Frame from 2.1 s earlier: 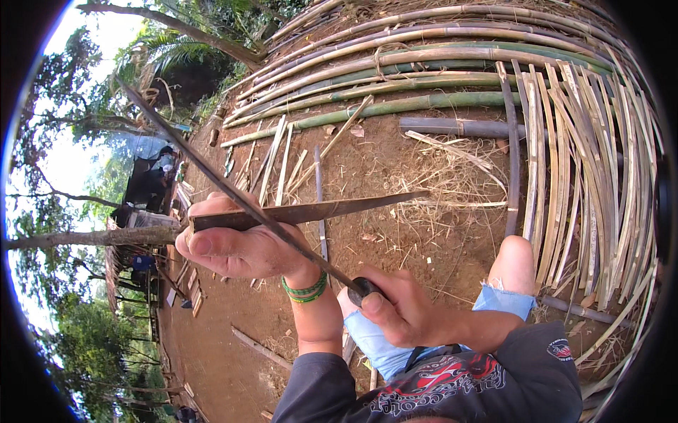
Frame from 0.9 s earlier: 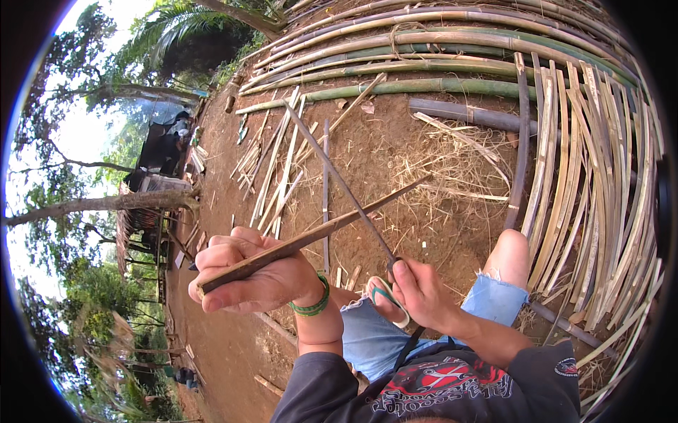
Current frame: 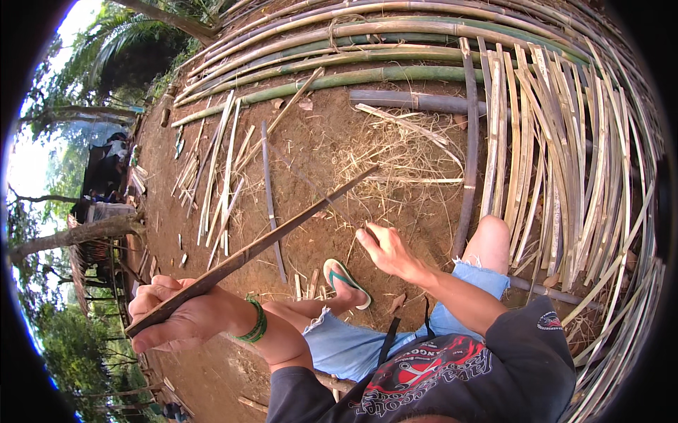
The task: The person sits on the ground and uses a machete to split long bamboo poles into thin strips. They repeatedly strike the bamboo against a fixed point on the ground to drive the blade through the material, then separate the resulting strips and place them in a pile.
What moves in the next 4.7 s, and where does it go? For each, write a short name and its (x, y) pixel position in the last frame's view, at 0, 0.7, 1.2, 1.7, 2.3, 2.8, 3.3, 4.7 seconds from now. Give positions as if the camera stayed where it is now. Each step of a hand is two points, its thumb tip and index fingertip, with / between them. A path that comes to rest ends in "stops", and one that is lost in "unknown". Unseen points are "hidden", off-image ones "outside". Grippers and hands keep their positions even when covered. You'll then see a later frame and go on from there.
dark-skinned bamboo strip: (270, 239) (275, 225) (258, 204) (266, 208) (265, 210) (260, 210) (259, 212) (219, 178)
machete with wooden handle: (321, 195) (395, 181) (316, 198) (316, 193) (392, 185) (401, 182) (373, 187) (378, 185)
left hand: (137, 353)/(160, 313) (131, 343)/(155, 303) (95, 296)/(123, 251) (106, 314)/(133, 267) (107, 312)/(138, 276) (106, 295)/(136, 268) (107, 284)/(134, 273) (83, 232)/(118, 182)
right hand: (364, 232)/(374, 240) (405, 199)/(414, 214) (372, 227)/(386, 232) (368, 221)/(380, 229) (407, 204)/(414, 211) (412, 199)/(420, 212) (394, 207)/(400, 220) (393, 200)/(402, 212)

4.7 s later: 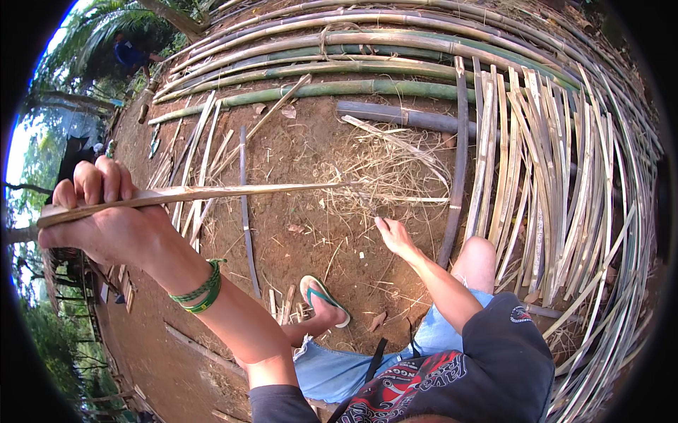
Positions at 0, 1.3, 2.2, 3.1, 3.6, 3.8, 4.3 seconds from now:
dark-skinned bamboo strip: (207, 192) (258, 157) (263, 129) (262, 132) (304, 139) (362, 66) (355, 91)
machete with wooden handle: (364, 201) (373, 188) (385, 218) (382, 101) (377, 64) (421, 49) (438, 81)
left hand: (41, 253)/(81, 189) (68, 49)/(116, 44) (103, 7)/(142, 24) outside outside (180, 155)/(207, 127) (257, 222)/(295, 198)
right hand: (381, 218)/(388, 231) (389, 214)/(389, 230) (391, 250)/(399, 257) (362, 177)/(368, 170) (345, 122)/(350, 112) (379, 75)/(383, 76) (469, 4)/(455, 26)

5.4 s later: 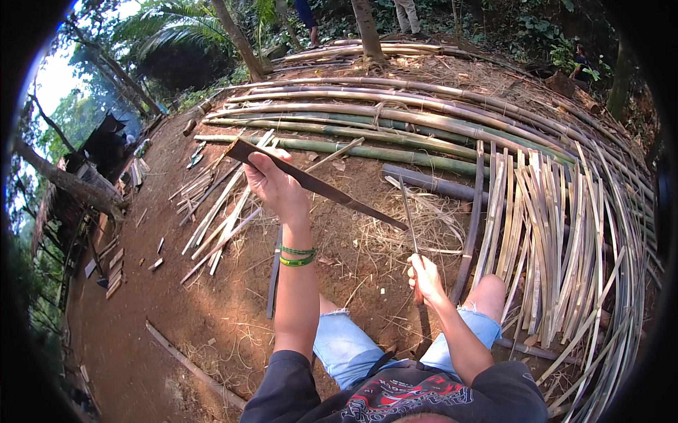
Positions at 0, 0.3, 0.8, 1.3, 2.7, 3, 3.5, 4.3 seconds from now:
dark-skinned bamboo strip: (323, 189) (335, 183) (362, 184) (364, 199) (363, 215) (372, 213) (363, 212) (353, 196)
machete with wooden handle: (410, 224) (372, 188) (354, 182) (331, 196) (386, 225) (397, 233) (403, 237) (412, 239)
left hand: (252, 156)/(266, 159) (250, 151)/(267, 152) (267, 167)/(294, 155) (278, 201)/(305, 191) (249, 222)/(277, 210) (267, 225)/(289, 211) (249, 221)/(272, 210) (221, 172)/(252, 172)
right hand: (415, 256)/(410, 264) (397, 251)/(386, 263) (376, 259)/(378, 263) (378, 274)/(381, 274) (394, 268)/(390, 282) (399, 273)/(401, 266) (408, 259)/(408, 277) (415, 261)/(413, 279)

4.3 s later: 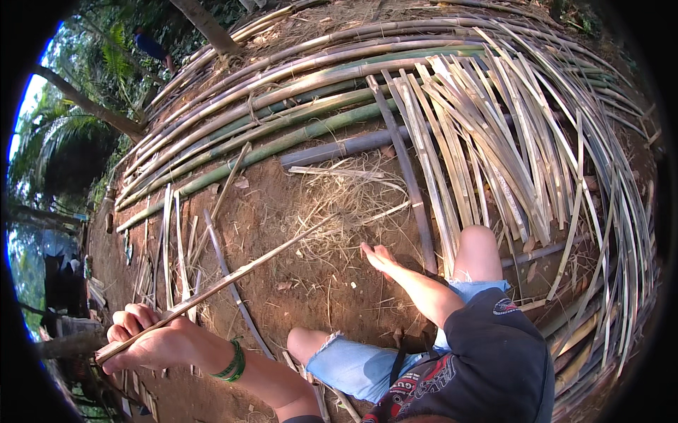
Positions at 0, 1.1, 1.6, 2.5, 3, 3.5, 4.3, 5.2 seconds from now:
dark-skinned bamboo strip: (228, 280) (255, 317) (258, 328) (262, 339) (267, 327) (269, 308) (242, 304) (213, 256)
machete with wooden handle: (344, 226) (312, 259) (304, 265) (270, 301) (310, 260) (287, 267) (338, 235) (354, 228)
left hand: (105, 377)/(126, 339) outside/(183, 392) outside/(198, 404) outside/(214, 413) outside/(211, 413) outside/(207, 417) (162, 392)/(159, 386) (87, 276)/(106, 295)
right hand: (360, 246)/(371, 262) (350, 295)/(339, 285) (342, 293)/(345, 294) (335, 325)/(349, 325) (350, 293)/(349, 289) (340, 292)/(349, 291) (358, 248)/(374, 262) (365, 241)/(378, 257)

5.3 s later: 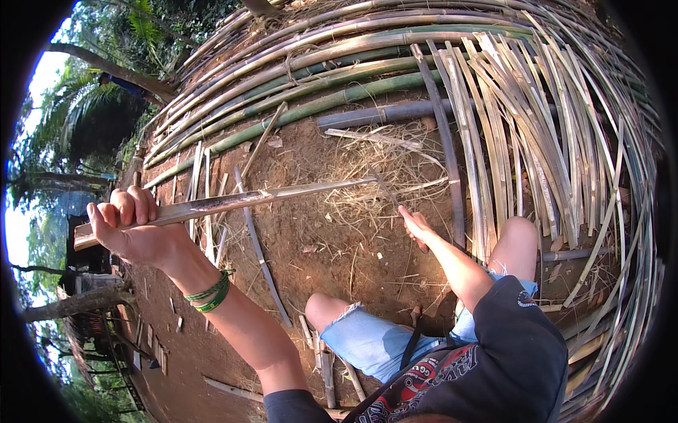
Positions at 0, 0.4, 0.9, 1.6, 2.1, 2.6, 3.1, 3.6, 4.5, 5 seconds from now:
dark-skinned bamboo strip: (233, 202) (226, 176) (234, 208) (228, 202) (229, 204) (233, 205) (235, 212) (224, 238) (275, 314) (278, 331)
machete with wooden handle: (389, 191) (392, 212) (360, 213) (381, 205) (376, 210) (369, 212) (369, 217) (319, 254) (298, 266) (334, 238)
left hand: (85, 216)/(118, 228) (58, 172)/(85, 149) (55, 231)/(92, 203) (63, 236)/(93, 196) (57, 234)/(93, 206) (60, 230)/(95, 201) (60, 241)/(97, 205) (76, 320)/(108, 245) outside/(190, 385) outside/(210, 404)
right hand: (402, 208)/(410, 226) (400, 227)/(402, 246) (372, 231)/(379, 247) (385, 221)/(389, 242) (380, 226)/(383, 246) (380, 226)/(385, 246) (382, 236)/(385, 257) (368, 294)/(375, 297) (367, 316)/(368, 314) (376, 300)/(369, 292)

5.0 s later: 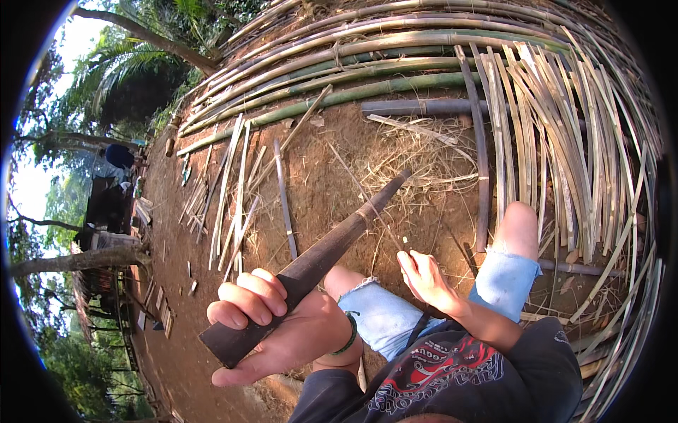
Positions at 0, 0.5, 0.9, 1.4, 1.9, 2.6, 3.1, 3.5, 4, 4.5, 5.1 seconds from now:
dark-skinned bamboo strip: (326, 252) (325, 262) (326, 254) (320, 236) (322, 245) (324, 239) (326, 237) (333, 234) (325, 227) (319, 206) (316, 208)
machete with wooden handle: (371, 205) (324, 242) (336, 232) (283, 236) (316, 224) (393, 189) (393, 187) (403, 184) (406, 189) (410, 182) (426, 182)
left hand: (209, 384)/(240, 320) (223, 398)/(242, 333) (222, 395)/(233, 327) (196, 357)/(230, 309) (213, 373)/(235, 323) (203, 364)/(232, 322) (204, 370)/(228, 325) (207, 380)/(236, 333) (185, 359)/(215, 322) (157, 311)/(195, 286) (155, 306)/(192, 284)
right hand: (401, 271)/(396, 260) (391, 291)/(386, 283) (388, 288)/(388, 278) (362, 288)/(369, 287) (375, 271)/(380, 271) (407, 217)/(413, 234) (413, 210)/(421, 227) (419, 202)/(428, 221) (422, 206)/(428, 221) (424, 206)/(430, 223) (433, 201)/(439, 217)

